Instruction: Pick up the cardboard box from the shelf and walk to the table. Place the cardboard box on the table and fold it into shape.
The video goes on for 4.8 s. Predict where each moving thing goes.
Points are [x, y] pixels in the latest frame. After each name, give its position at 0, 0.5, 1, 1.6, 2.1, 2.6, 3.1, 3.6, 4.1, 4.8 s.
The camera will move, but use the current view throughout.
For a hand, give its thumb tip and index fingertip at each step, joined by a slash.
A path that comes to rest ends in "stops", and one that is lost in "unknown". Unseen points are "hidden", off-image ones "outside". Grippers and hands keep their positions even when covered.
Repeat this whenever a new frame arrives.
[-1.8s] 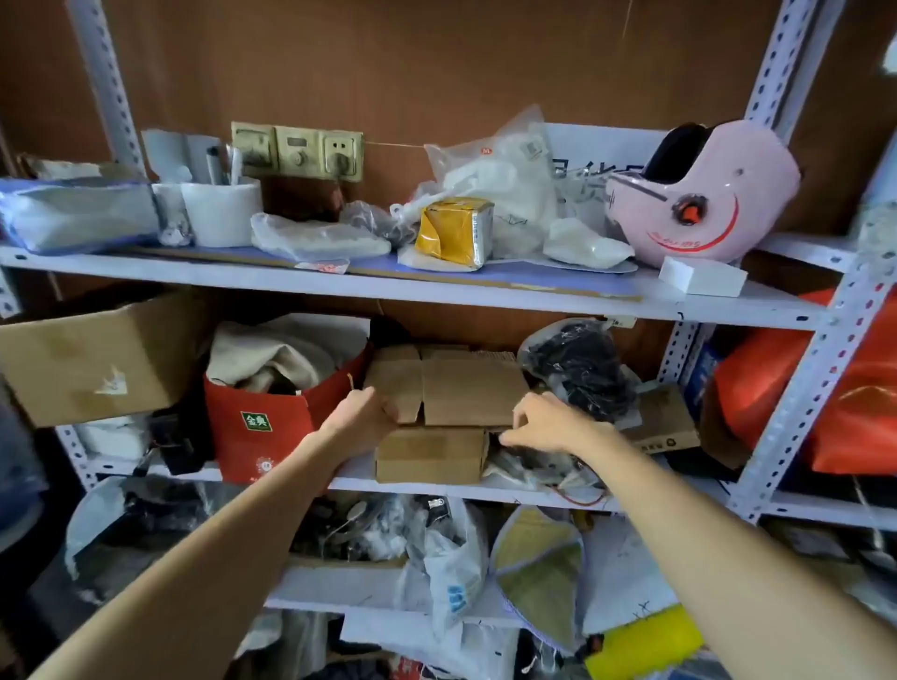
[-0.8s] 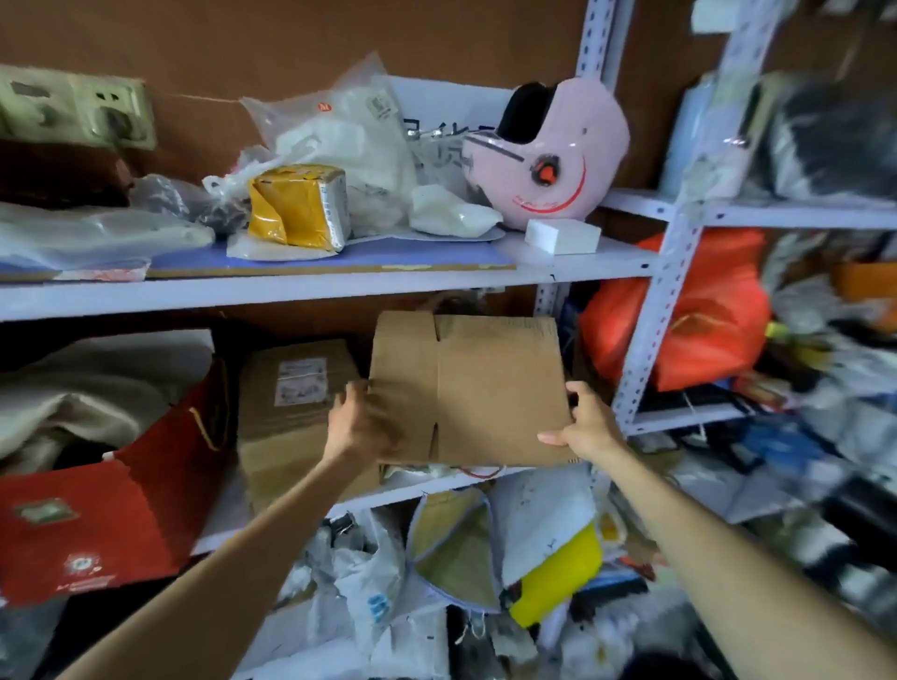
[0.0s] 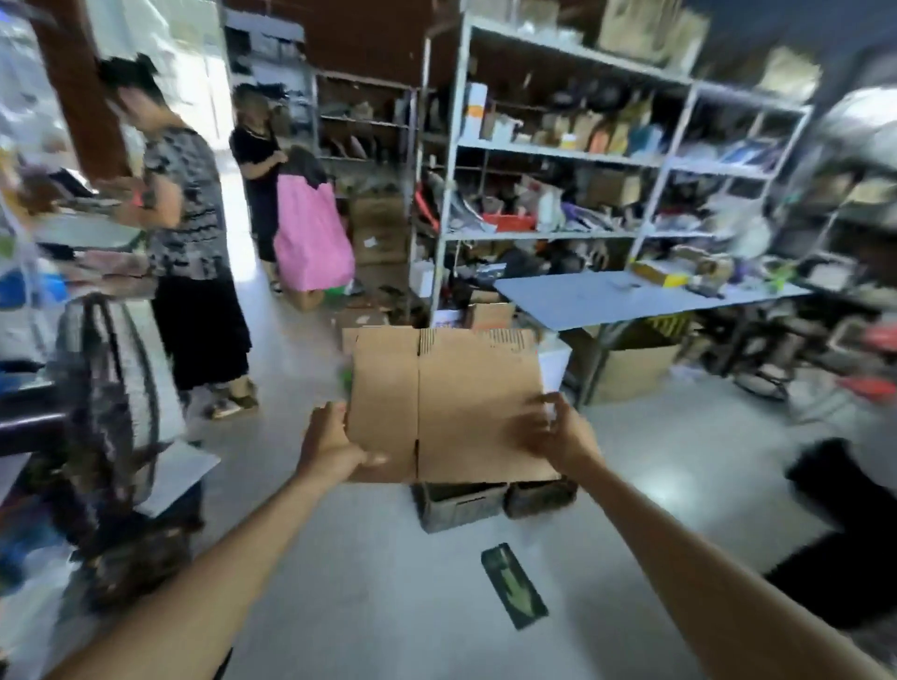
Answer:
small brown cardboard box: [448, 405] [560, 357] [622, 324] [690, 298] [684, 273] [666, 261] [629, 257] [613, 249] [605, 247] [605, 250]
left hand: [393, 463]/[361, 418] [511, 386]/[494, 354] [578, 341]/[569, 323] [654, 311]/[643, 299] [656, 286]/[643, 278] [648, 275]/[629, 267] [601, 268]/[601, 267] [595, 260]/[591, 255] [589, 255]/[584, 256] [590, 254]/[587, 257]
right hand: [527, 442]/[540, 402] [620, 393]/[629, 366] [663, 354]/[678, 338] [719, 317]/[733, 308] [709, 289]/[717, 280] [690, 270]/[689, 261] [652, 259]/[647, 258] [627, 247]/[628, 249] [617, 244]/[616, 243] [612, 248]/[611, 247]

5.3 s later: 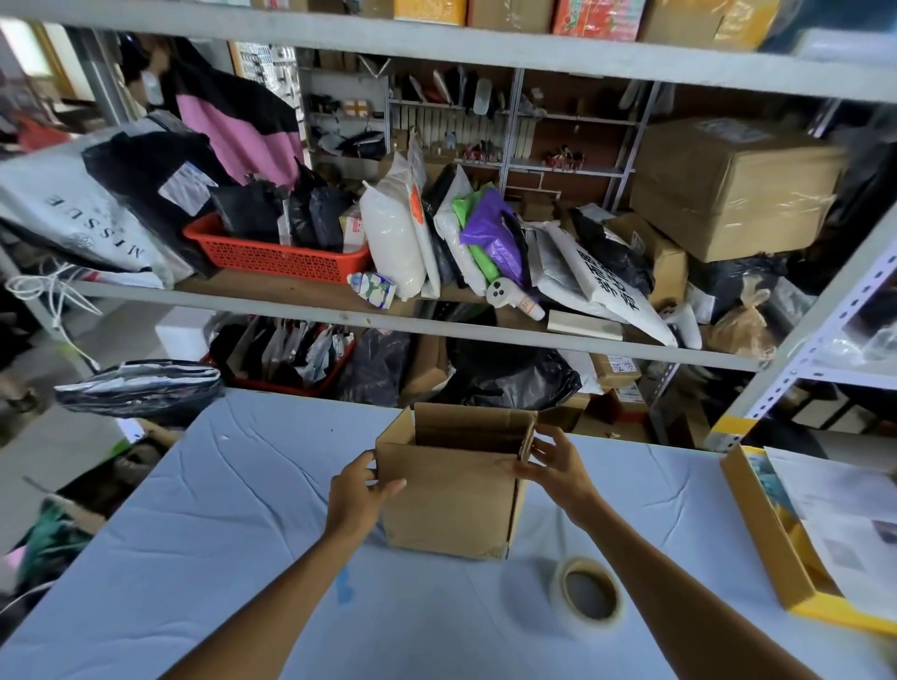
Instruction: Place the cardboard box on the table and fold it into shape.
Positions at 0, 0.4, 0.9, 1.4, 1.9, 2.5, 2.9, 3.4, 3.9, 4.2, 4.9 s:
small brown cardboard box: [453, 481] [461, 479] [464, 476] [465, 491] [466, 500] [464, 499] [459, 502] [456, 494] [453, 490] [454, 493] [451, 497]
left hand: [405, 477]/[384, 457] [413, 488]/[390, 441] [419, 496]/[396, 439] [424, 496]/[406, 466] [419, 485]/[408, 509] [428, 476]/[393, 424] [421, 472]/[411, 466] [416, 462]/[410, 452] [416, 461]/[406, 451] [417, 466]/[407, 451] [415, 458]/[410, 421]
right hand: [506, 471]/[523, 433] [515, 457]/[529, 431] [513, 469]/[524, 430] [512, 471]/[514, 459] [506, 481]/[517, 475] [512, 490]/[523, 421] [508, 478]/[517, 477] [507, 476]/[509, 473] [506, 474]/[509, 474] [505, 476]/[511, 474] [541, 494]/[538, 459]

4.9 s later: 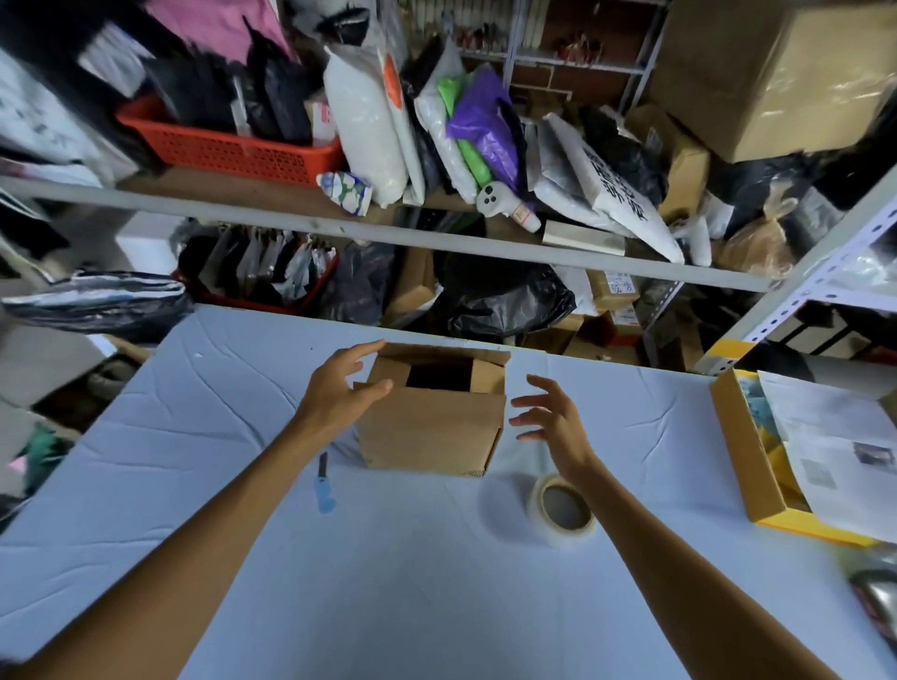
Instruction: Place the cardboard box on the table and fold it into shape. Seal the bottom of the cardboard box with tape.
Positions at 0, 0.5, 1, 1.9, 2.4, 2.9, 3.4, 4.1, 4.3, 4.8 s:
roll of clear packing tape: [562, 509] [560, 504] [574, 351] [450, 337] [430, 343] [435, 354] [459, 367] [454, 378] [472, 407] [475, 414]
left hand: [388, 378]/[384, 340] [380, 375]/[386, 359] [434, 302]/[445, 287] [431, 315]/[430, 304] [407, 341]/[406, 312] [429, 364]/[406, 340] [425, 387]/[408, 358] [420, 348]/[427, 347] [413, 347]/[430, 353] [432, 380]/[433, 372]
right hand: [521, 415]/[521, 381] [536, 520]/[549, 505] [573, 384]/[579, 344] [483, 384]/[462, 366] [473, 358]/[464, 337] [458, 367]/[474, 342] [483, 359]/[498, 333] [467, 383]/[489, 348] [468, 390]/[504, 394] [472, 386]/[467, 398]

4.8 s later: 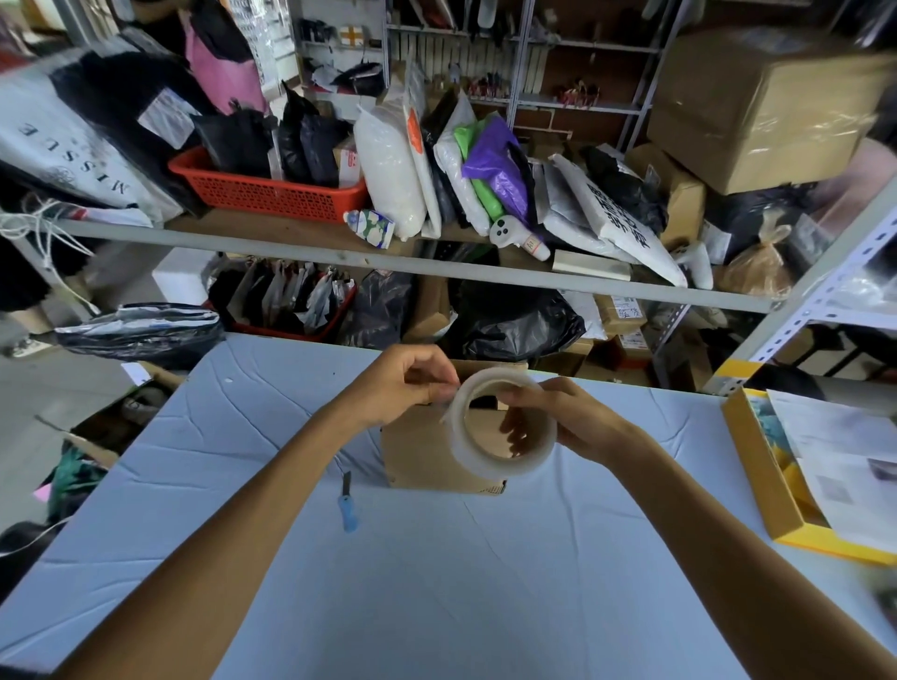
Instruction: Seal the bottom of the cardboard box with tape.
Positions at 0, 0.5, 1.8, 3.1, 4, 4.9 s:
roll of clear packing tape: [500, 422] [511, 424] [509, 391] [558, 431] [552, 417] [543, 417]
left hand: [459, 392]/[461, 384] [459, 389]/[465, 384] [427, 369]/[413, 351] [386, 403]/[372, 376] [379, 398]/[370, 399] [387, 397]/[379, 399]
right hand: [496, 397]/[490, 409] [514, 387]/[489, 384] [515, 419]/[535, 400] [532, 404]/[548, 420] [518, 411]/[553, 409] [509, 405]/[519, 379]

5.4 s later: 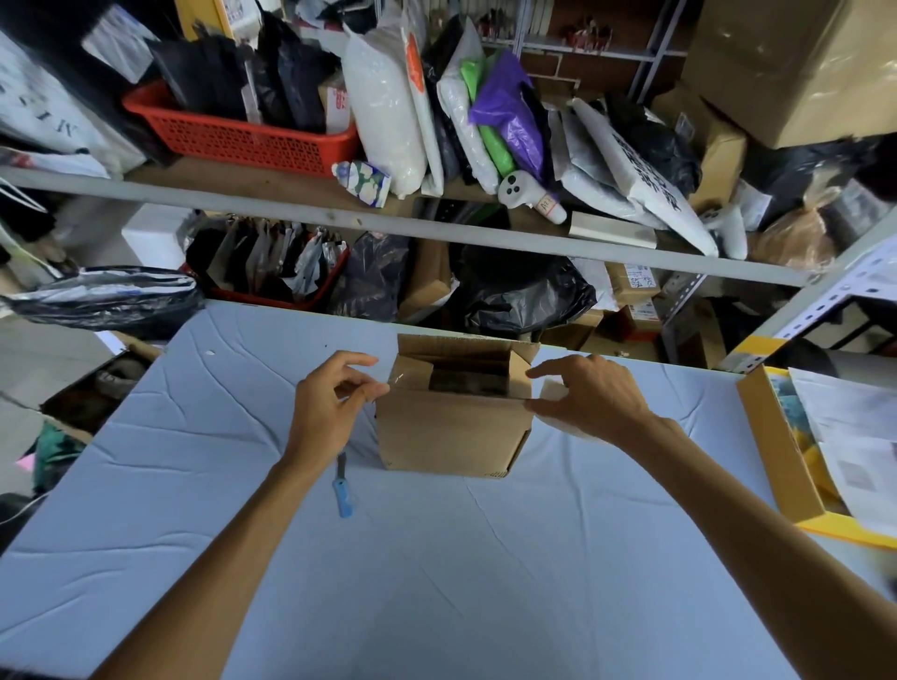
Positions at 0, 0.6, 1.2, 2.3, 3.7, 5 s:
roll of clear packing tape: [568, 409] [580, 414] [577, 413] [570, 412] [589, 417] [589, 414]
left hand: [387, 384]/[375, 359] [390, 383]/[375, 344] [392, 386]/[375, 342] [394, 360]/[385, 318] [414, 369]/[389, 337] [404, 369]/[400, 368]
right hand: [523, 395]/[524, 367] [524, 406]/[517, 384] [521, 408]/[509, 393] [513, 391]/[511, 384] [537, 396]/[550, 392] [526, 391]/[550, 382]

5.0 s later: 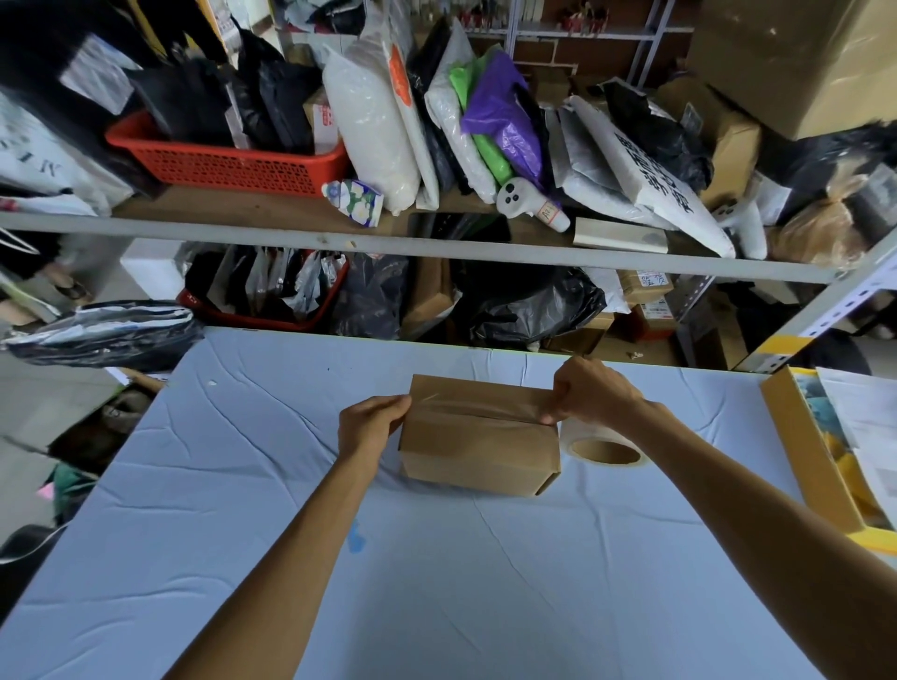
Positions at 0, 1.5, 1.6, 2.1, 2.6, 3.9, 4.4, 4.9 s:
small brown cardboard box: [479, 435] [474, 431] [476, 431] [466, 424] [450, 416] [450, 413] stops
roll of clear packing tape: [604, 440] [588, 454] [588, 456] [569, 458] [559, 442] [579, 512] [561, 514] [580, 510]
left hand: [406, 399]/[402, 398] [450, 387]/[414, 374] [464, 390]/[412, 375] [431, 377]/[410, 359] [521, 462]/[485, 403] [493, 451]/[492, 404] [481, 454]/[479, 405] [486, 452]/[485, 398]
right hand: [536, 416]/[561, 407] [545, 408]/[572, 416] [543, 410]/[571, 415] [531, 419]/[546, 424] [537, 428]/[540, 420] [524, 472]/[540, 467] [534, 483]/[523, 466] [546, 466]/[540, 466]

